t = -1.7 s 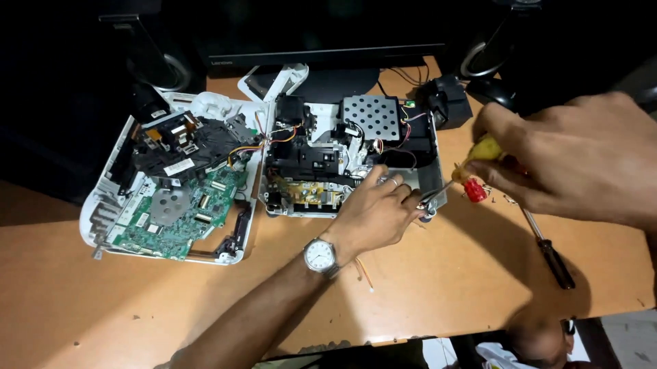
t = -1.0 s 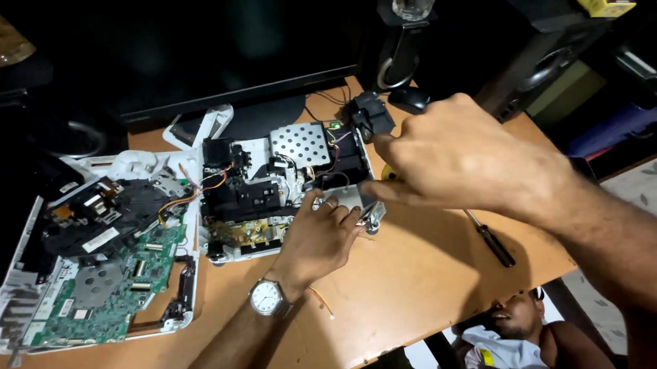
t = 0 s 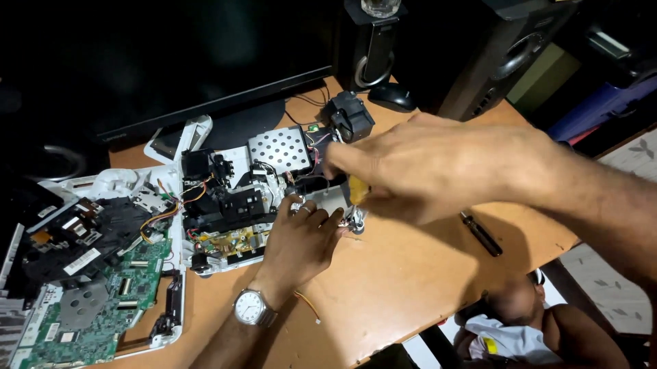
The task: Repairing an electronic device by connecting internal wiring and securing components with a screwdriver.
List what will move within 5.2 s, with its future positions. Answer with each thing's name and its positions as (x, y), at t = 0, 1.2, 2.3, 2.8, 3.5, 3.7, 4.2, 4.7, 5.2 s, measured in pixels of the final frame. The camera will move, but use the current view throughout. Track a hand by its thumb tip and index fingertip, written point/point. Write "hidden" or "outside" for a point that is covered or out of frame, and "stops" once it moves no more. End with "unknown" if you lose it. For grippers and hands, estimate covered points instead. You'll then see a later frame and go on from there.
yellow-handled screwdriver: (357, 189) (359, 172) (497, 171) (502, 168) (420, 172) (403, 170) (382, 178) (391, 179) (379, 172)
left hand: (344, 227)/(341, 210) (345, 227)/(339, 211) (340, 218)/(341, 208) (346, 220)/(345, 213) (299, 222)/(309, 205) (308, 229)/(311, 205) (308, 226)/(312, 211) (301, 229)/(313, 220) (303, 235)/(310, 223)
right hand: (370, 205)/(358, 180) (354, 190)/(364, 162) (497, 162)/(528, 148) (510, 149)/(546, 138) (435, 142)/(485, 125) (421, 141)/(459, 122) (390, 150)/(436, 130) (408, 154)/(453, 134) (386, 150)/(426, 114)

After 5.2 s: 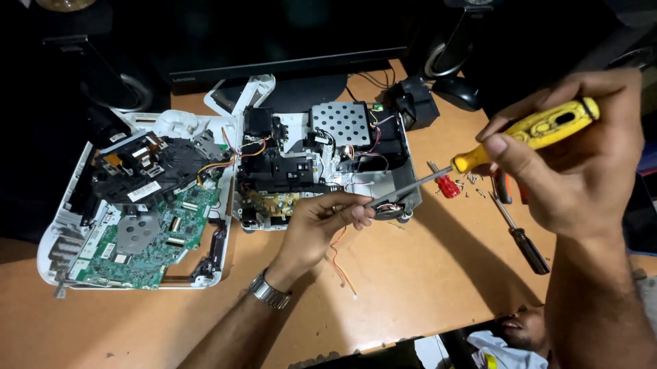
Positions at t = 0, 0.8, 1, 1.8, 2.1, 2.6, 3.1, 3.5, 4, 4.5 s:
yellow-handled screwdriver: (476, 158) (462, 159) (451, 170) (416, 178) (395, 180) (405, 176) (437, 163) (437, 164) (442, 163) (443, 163)
right hand: (490, 136)/(555, 104) (473, 130)/(536, 109) (453, 139)/(509, 120) (401, 172)/(432, 148) (391, 193)/(399, 153) (399, 182)/(414, 144) (441, 159)/(465, 117) (442, 155)/(468, 114) (447, 151)/(479, 113) (447, 152)/(480, 111)

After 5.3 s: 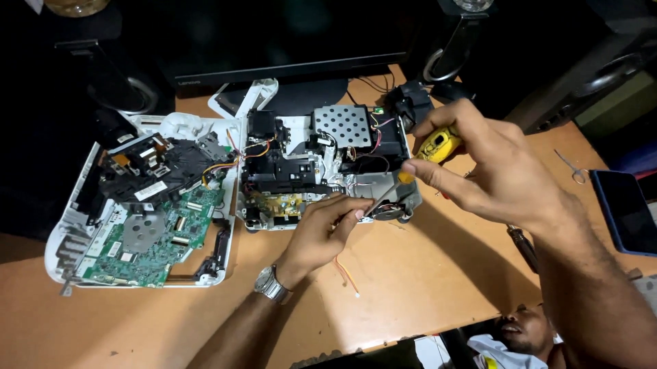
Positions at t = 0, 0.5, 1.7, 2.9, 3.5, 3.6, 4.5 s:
yellow-handled screwdriver: (415, 167) (404, 172) (399, 179) (401, 170) (390, 176) (391, 173) (393, 180)
left hand: (358, 210)/(371, 203) (355, 209)/(370, 202) (361, 212)/(365, 212) (357, 211)/(366, 206) (346, 207)/(354, 214) (345, 207)/(352, 214) (340, 204)/(357, 206)
right hand: (410, 169)/(423, 134) (399, 176)/(407, 140) (378, 195)/(402, 159) (374, 187)/(442, 161) (388, 195)/(401, 143) (382, 177)/(407, 154) (375, 184)/(421, 161)

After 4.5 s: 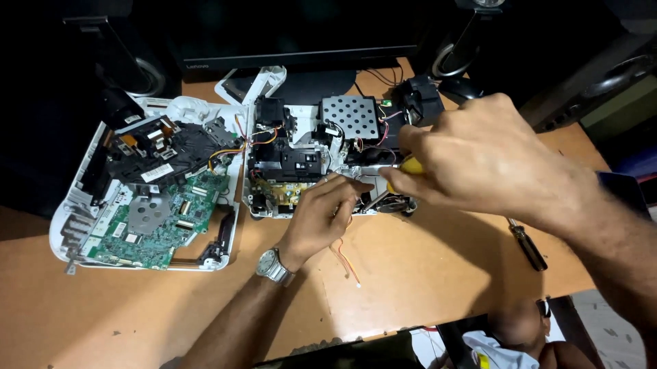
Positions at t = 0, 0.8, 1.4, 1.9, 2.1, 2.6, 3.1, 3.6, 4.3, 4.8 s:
yellow-handled screwdriver: (406, 170) (400, 168) (390, 169) (534, 146) (557, 147) (459, 203) (445, 207) (442, 208) hidden hidden
left hand: (350, 193)/(367, 195) (353, 196)/(373, 189) (346, 195)/(343, 205) (356, 193)/(372, 188) (348, 191)/(363, 183) (354, 196)/(356, 191) (360, 200)/(360, 194) (357, 199)/(365, 200) stops
right hand: (388, 173)/(435, 152) (383, 192)/(412, 149) (401, 176)/(392, 150) (527, 132)/(563, 116) (574, 156)/(594, 152) (460, 215)/(470, 208) (443, 221)/(454, 211) (439, 223)/(451, 211) (383, 206)/(381, 201) (372, 185)/(369, 181)

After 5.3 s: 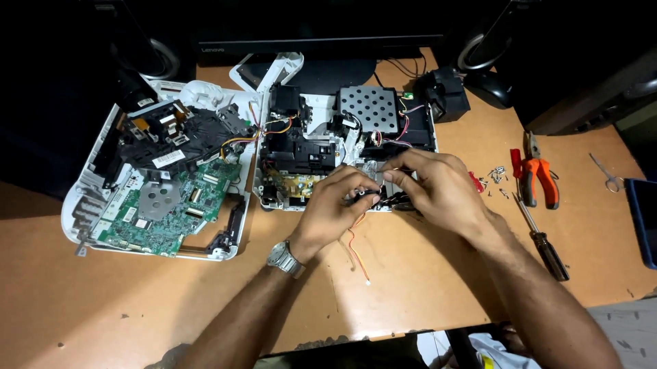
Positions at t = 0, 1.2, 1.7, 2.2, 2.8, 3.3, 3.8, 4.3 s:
orange wire with white connector: (352, 245) (354, 245) (363, 219) (386, 190) (386, 188) (382, 187) (384, 193) (382, 183)
left hand: (375, 196)/(378, 187) (362, 185)/(371, 181) (352, 181)/(364, 181) (369, 200)/(374, 192) (375, 200)/(375, 195) (375, 196)/(377, 195) (375, 197)/(375, 192) (375, 198)/(374, 190)
right hand: (387, 175)/(385, 171) (392, 175)/(389, 140) (363, 250)/(349, 233) (398, 188)/(389, 186) (398, 180)/(392, 178) (382, 173)/(386, 177) (400, 184)/(403, 185) (383, 169)/(387, 169)

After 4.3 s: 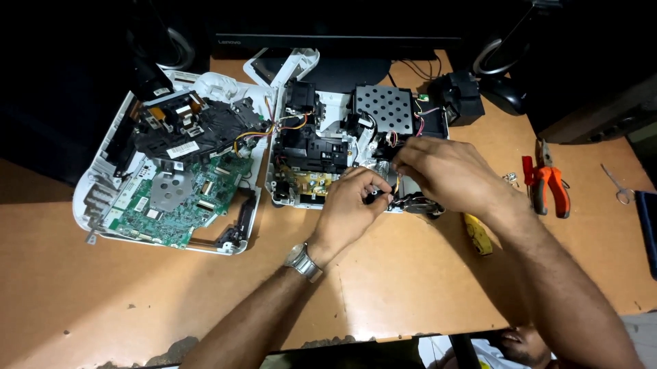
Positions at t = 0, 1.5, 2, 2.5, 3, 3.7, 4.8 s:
right hand: (398, 170)/(401, 171) (460, 160)/(461, 155) (457, 159)/(454, 155) (453, 154)/(453, 154) (447, 156)/(445, 158) (439, 162)/(435, 160) (434, 163)/(429, 161)

